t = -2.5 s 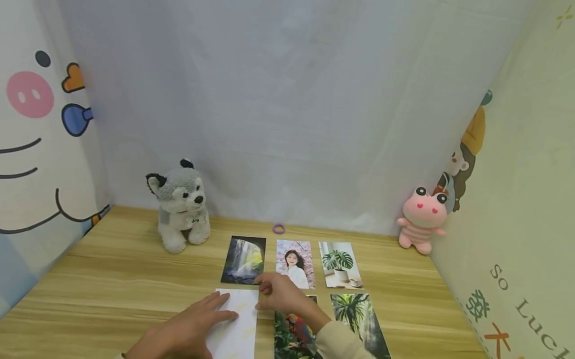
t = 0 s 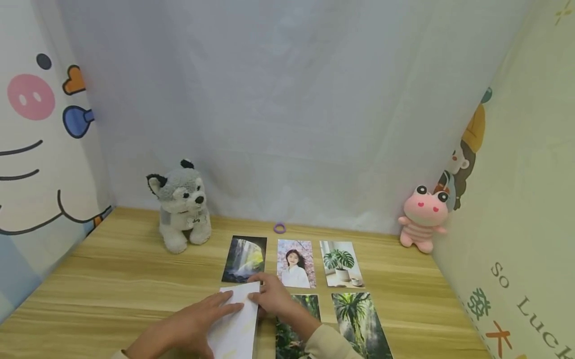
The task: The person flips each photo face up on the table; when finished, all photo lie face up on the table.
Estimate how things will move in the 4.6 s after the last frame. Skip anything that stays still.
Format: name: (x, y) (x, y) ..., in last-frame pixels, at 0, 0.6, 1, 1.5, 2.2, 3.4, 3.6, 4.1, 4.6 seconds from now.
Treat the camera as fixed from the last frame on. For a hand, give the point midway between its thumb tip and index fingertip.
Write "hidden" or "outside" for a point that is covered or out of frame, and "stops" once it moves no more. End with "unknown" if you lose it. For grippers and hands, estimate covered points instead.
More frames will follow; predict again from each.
aurora photo with white back: (234, 320) (246, 295) (251, 286) (251, 285) (253, 281) (252, 283) (251, 289) (244, 299) (241, 290)
left hand: (234, 323) (256, 310) (253, 293) (249, 292) (250, 277) (253, 266) (247, 256) (244, 263) (235, 257)
right hand: (246, 283) (257, 263) (260, 255) (262, 255) (266, 252) (266, 264) (267, 262) (264, 261) (260, 270)

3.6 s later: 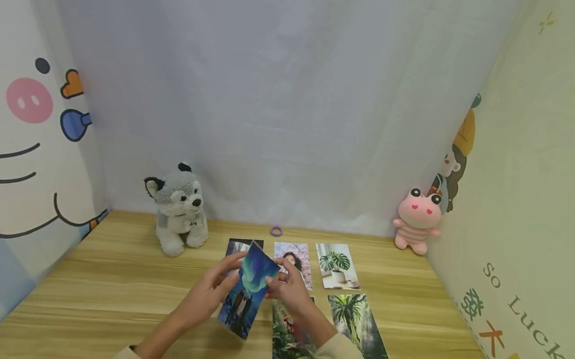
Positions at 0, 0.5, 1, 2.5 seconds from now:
aurora photo with white back: (248, 291) (241, 301) (238, 292) (230, 326)
left hand: (244, 258) (241, 265) (232, 259) (226, 296)
right hand: (264, 264) (260, 263) (257, 272) (246, 320)

